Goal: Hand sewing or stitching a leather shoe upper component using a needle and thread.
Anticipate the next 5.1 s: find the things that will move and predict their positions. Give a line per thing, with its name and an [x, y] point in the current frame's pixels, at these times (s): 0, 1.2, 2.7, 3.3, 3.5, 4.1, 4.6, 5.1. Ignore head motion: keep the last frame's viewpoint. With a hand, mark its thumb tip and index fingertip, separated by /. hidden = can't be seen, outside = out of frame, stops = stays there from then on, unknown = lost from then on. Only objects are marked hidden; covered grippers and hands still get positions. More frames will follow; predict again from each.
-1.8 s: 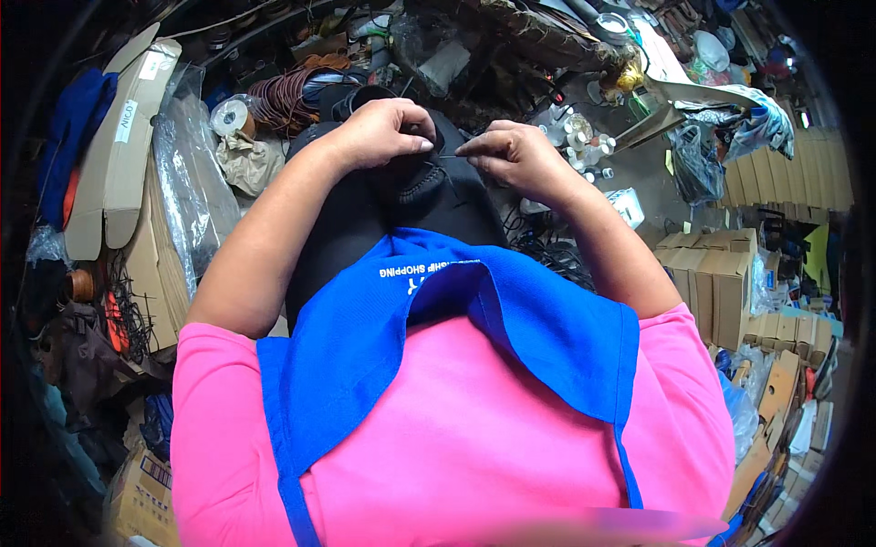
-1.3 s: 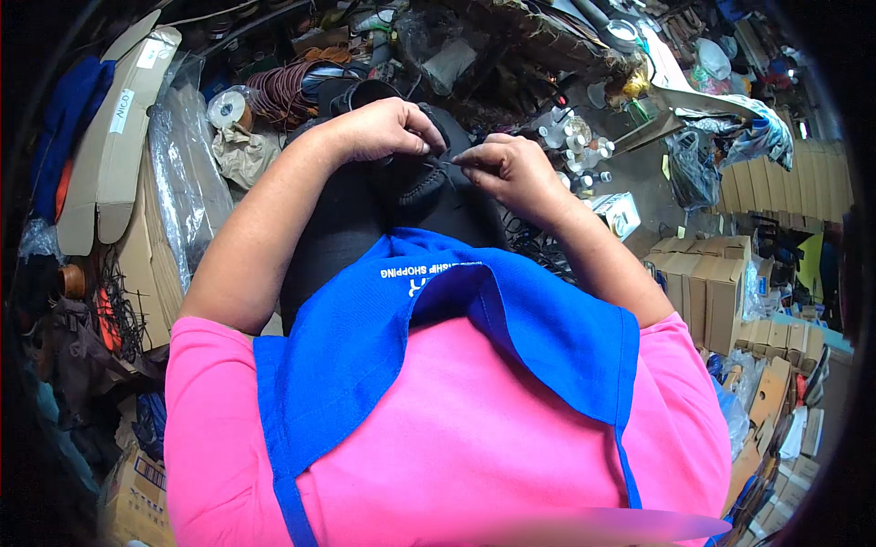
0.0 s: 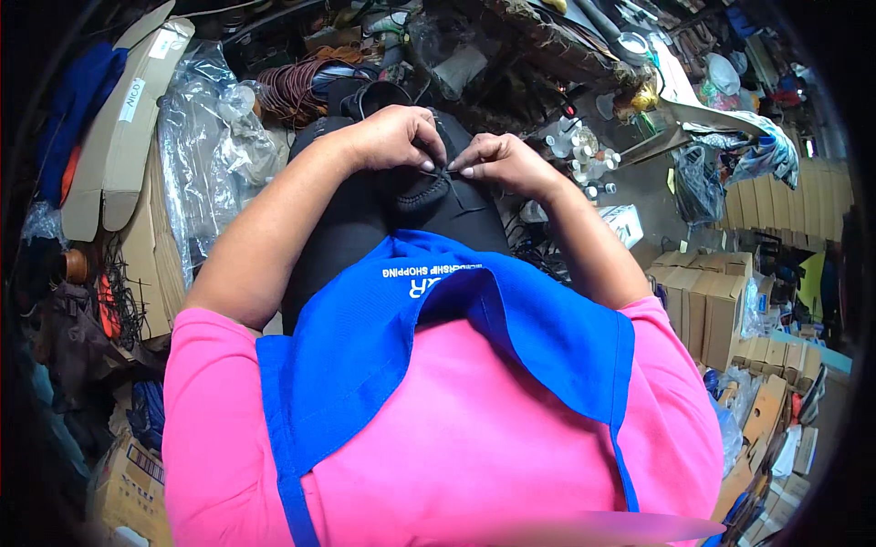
black leather shoe upper: [415, 167] [405, 147] [411, 144] [411, 137] [407, 139] [410, 133] [402, 133] [399, 146]
steel sewing needle: [449, 171] [436, 173] [416, 173] [418, 181] [416, 182] hidden hidden [288, 185]
steel sewing needle: hidden [401, 160] [443, 169] [449, 175] [467, 168] hidden hidden [526, 172]
black stitching thread: [460, 200] [411, 167] [452, 196] [442, 188] [445, 186] [458, 186] [455, 176] [419, 178]
left hand: [421, 172]/[441, 161] [367, 169]/[394, 151] [402, 181]/[407, 165] [404, 180]/[405, 173] [398, 181]/[400, 173] [422, 184]/[421, 177] [416, 182]/[420, 175] [280, 195]/[288, 185]
right hand: [465, 176]/[453, 170] [464, 198]/[447, 176] [455, 182]/[442, 167] [460, 183]/[465, 180] [468, 187]/[472, 177] [482, 201]/[485, 189] [486, 164]/[487, 150] [538, 182]/[531, 173]

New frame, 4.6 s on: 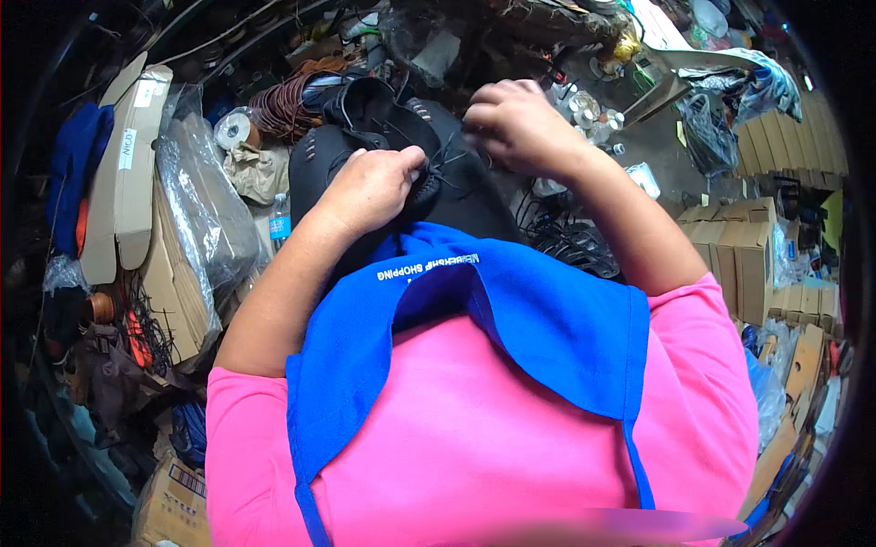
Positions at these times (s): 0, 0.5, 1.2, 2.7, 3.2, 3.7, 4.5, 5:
black leather shoe upper: [389, 129] [389, 142] [389, 142] [403, 152] [397, 149] [394, 142] stops
steel sewing needle: hidden [288, 198] [164, 273] hidden hidden hidden hidden hidden
steel sewing needle: hidden [524, 145] [638, 129] [440, 164] hidden hidden hidden hidden
black stitching thread: [449, 160] [414, 169] [395, 182] [428, 169] [428, 174] [430, 172] [408, 160] [348, 189]
left hand: [411, 173]/[414, 166] [283, 208]/[289, 198] [129, 265]/[137, 269] [410, 176]/[438, 161] [413, 168]/[425, 150] [389, 196]/[381, 165] [257, 102]/[270, 128] [366, 110]/[329, 111]
right hand: [477, 143]/[476, 129] [537, 153]/[528, 145] [654, 108]/[657, 120] [470, 177]/[448, 169] [458, 169]/[443, 166] [469, 157]/[476, 162] [560, 179]/[545, 175] [430, 163]/[431, 138]

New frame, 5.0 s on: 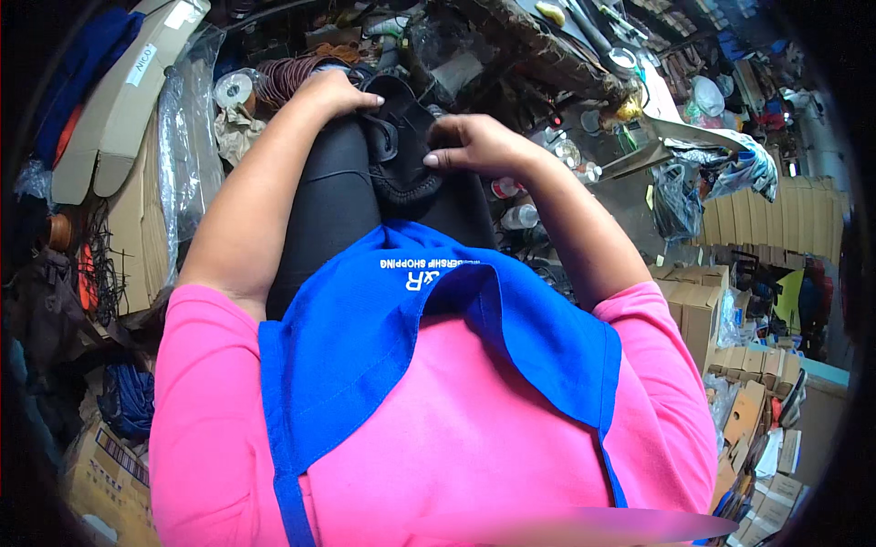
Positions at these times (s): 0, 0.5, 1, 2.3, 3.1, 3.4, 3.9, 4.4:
black leather shoe upper: [397, 137] [411, 130] [408, 124] [413, 149] [408, 150] [409, 146] [406, 139] [407, 138]
steel sewing needle: hidden hidden hidden [455, 161] [447, 164] [451, 166] [429, 166] [432, 170]
black stitching thread: [342, 174] [348, 176] [348, 176] [435, 171] [435, 171] [442, 173] [412, 174] [422, 178]
left hand: [377, 104]/[339, 95] [373, 88]/[359, 79] [428, 198]/[419, 178] [432, 153]/[443, 147] [423, 162]/[439, 153] [422, 165]/[438, 155] [380, 149]/[406, 135] [391, 172]/[406, 163]
right hand: [429, 169]/[433, 147] [428, 173]/[447, 182] [454, 162]/[479, 165] [476, 170]/[466, 159] [472, 172]/[456, 162] [471, 172]/[454, 166] [461, 188]/[445, 169] [468, 180]/[444, 170]

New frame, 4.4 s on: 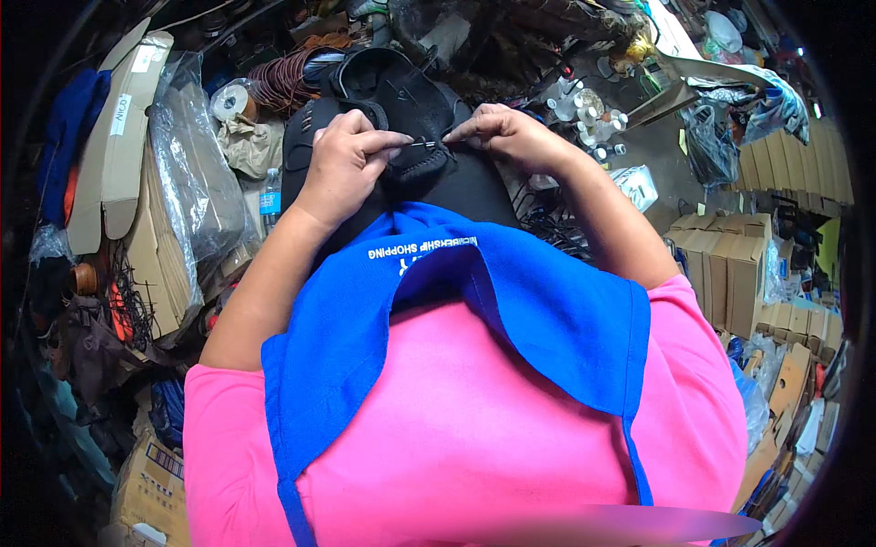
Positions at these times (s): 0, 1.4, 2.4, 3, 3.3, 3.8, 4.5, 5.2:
black leather shoe upper: [401, 116] [401, 106] [405, 99] [396, 113] [396, 113] [396, 113] [402, 116] [403, 118]
steel sewing needle: [416, 144] [433, 140] [472, 131] [529, 112] [532, 73] [649, 125] [449, 141] hidden
steel sewing needle: [435, 144] [415, 146] hidden [335, 173] [249, 140] hidden hidden hidden
black stitching thread: [428, 153] [427, 148] [463, 121] [413, 148] [405, 141] [401, 150] [437, 146] [434, 151]
left hand: [390, 154]/[403, 142] [412, 153]/[413, 139] [416, 148]/[415, 140] [301, 186]/[317, 171] [225, 138]/[233, 139] [100, 236]/[107, 232] [425, 143]/[427, 128] [413, 152]/[442, 141]
right hand: [476, 148]/[447, 142] [445, 150]/[440, 140] [498, 94]/[505, 83] [530, 141]/[520, 131] [560, 58]/[544, 62] [657, 120]/[653, 118] [461, 140]/[455, 132] [466, 156]/[447, 149]

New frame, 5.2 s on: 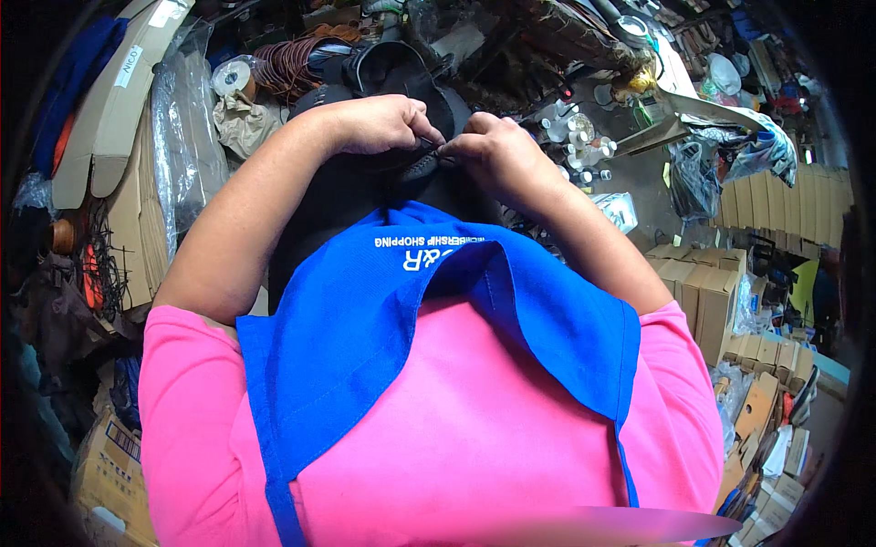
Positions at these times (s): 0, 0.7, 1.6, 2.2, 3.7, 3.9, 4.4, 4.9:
black stitching thread: [431, 153] [428, 148] [408, 141] hidden [432, 148] [436, 149] [463, 163] [440, 154]
left hand: [412, 151]/[441, 144] [412, 146]/[425, 133] [322, 42]/[310, 81] [422, 126]/[431, 110] [424, 136]/[440, 128] [427, 135]/[439, 129] [424, 147]/[448, 132] [420, 143]/[442, 117]
right hand: [464, 162]/[447, 152] [455, 157]/[446, 147] [500, 194]/[519, 203] [459, 146]/[465, 129] [473, 143]/[453, 133] [475, 142]/[457, 132] [476, 150]/[461, 142] [457, 152]/[448, 138]

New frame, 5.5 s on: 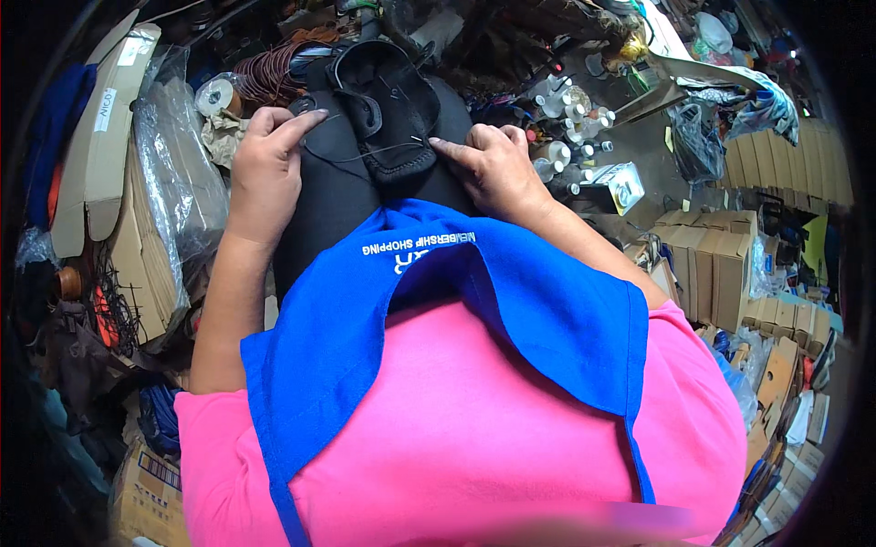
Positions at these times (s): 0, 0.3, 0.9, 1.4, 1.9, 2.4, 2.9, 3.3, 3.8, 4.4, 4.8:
black leather shoe upper: [389, 112] [389, 110] [397, 110] [395, 106] [393, 102] [392, 100] [393, 94] [388, 98] [383, 109] [383, 109] [389, 114]
steel sewing needle: [420, 139] [419, 140] [423, 140] [407, 145] [407, 142] [407, 139] [356, 131] [311, 127] [239, 125] [357, 115] [413, 117]
steel sewing needle: hidden [380, 142] [412, 142] [435, 137] [442, 130] [448, 124] [456, 130] [472, 107] [495, 77] [455, 103] [431, 121]
black stitching thread: [359, 157] [400, 145] [446, 153] [438, 149] [423, 141] [428, 140] [447, 134] [318, 108] [403, 132] [399, 139] [420, 129]
left hand: [300, 140]/[317, 120] [360, 161]/[368, 147] [379, 153]/[393, 143] [385, 158]/[396, 138] [409, 147]/[405, 135] [399, 140]/[396, 131] [400, 144]/[406, 133] [386, 145]/[391, 141] [231, 125]/[240, 127] [208, 163]/[207, 146] [407, 129]/[410, 113]
right hand: [462, 169]/[435, 144] [463, 158]/[435, 140] [472, 143]/[437, 137] [454, 150]/[434, 132] [434, 142]/[435, 135] [455, 145]/[453, 131] [478, 97]/[484, 87] [458, 134]/[446, 131] [523, 62]/[509, 64] [582, 102]/[574, 93] [454, 112]/[443, 106]

